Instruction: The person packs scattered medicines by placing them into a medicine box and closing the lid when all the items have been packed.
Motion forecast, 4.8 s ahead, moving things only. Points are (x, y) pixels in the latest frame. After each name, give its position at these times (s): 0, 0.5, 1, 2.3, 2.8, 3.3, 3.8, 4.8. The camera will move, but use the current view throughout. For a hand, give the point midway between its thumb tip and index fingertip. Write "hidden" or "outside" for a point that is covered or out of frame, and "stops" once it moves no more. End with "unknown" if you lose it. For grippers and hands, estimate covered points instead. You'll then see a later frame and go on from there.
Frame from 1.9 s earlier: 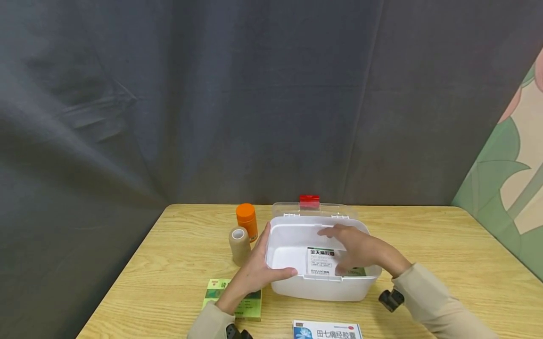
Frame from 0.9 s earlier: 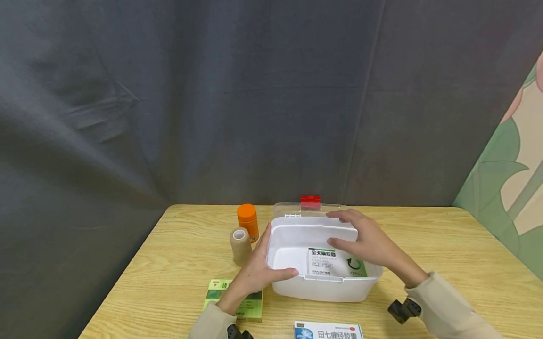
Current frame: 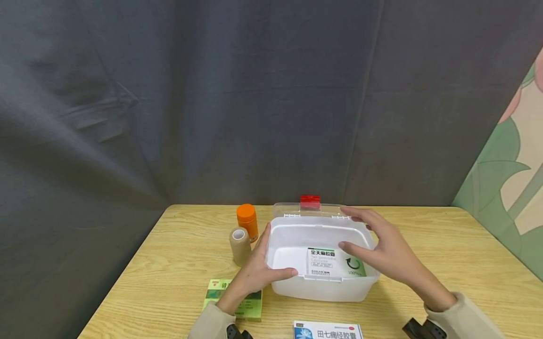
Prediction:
right hand: (347, 227) (356, 234) (362, 244) (367, 290) (365, 297) (360, 305) (357, 309) (353, 325)

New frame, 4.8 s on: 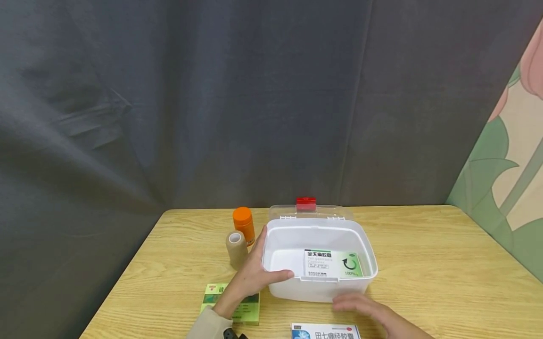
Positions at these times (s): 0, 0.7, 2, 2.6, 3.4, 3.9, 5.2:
white and blue medicine carton: (325, 333) (325, 333) (324, 334) (324, 333) (323, 332) (324, 331) (334, 313)
right hand: (350, 325) (346, 328) outside outside outside (341, 337) (351, 320)

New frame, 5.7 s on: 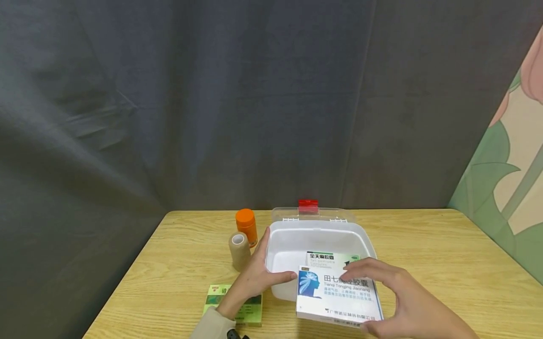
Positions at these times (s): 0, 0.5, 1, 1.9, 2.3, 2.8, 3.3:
white and blue medicine carton: (339, 296) (340, 280) (341, 268) (342, 256) (339, 250) (337, 246) (328, 243)
right hand: (357, 303) (358, 289) (361, 277) (361, 263) (358, 256) (355, 250) (345, 246)

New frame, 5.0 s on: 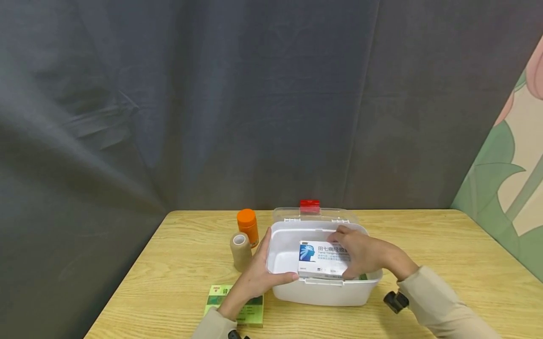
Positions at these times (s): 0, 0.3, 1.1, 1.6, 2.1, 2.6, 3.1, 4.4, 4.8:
white and blue medicine carton: (327, 259) (330, 261) (337, 263) stops
right hand: (339, 260) (341, 264) (352, 265) (338, 245) (359, 237) (370, 245) (367, 251) (365, 253) (363, 255)

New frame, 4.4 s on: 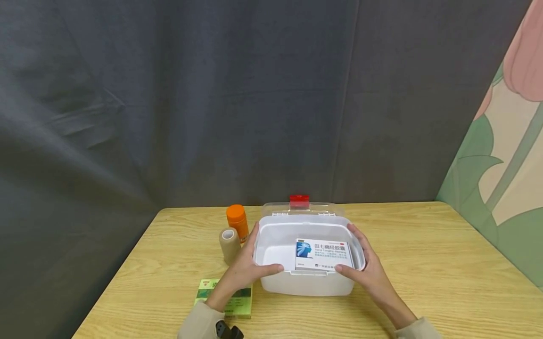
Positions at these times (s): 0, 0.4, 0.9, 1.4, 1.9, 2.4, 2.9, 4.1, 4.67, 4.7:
left hand: (275, 242) (276, 241) (273, 240) (265, 239) (250, 245) (238, 251) (227, 261) (225, 286) (228, 297) (228, 297)

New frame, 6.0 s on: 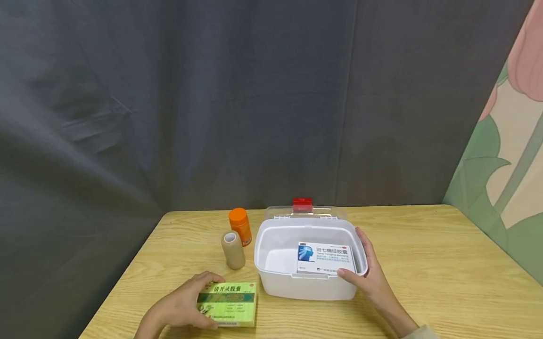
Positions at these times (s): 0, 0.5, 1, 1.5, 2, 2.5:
green medicine carton: (227, 304) (230, 300) (236, 293) (240, 276) (251, 251) (264, 244)
left hand: (229, 301) (230, 297) (236, 290) (242, 274) (250, 251) (264, 244)

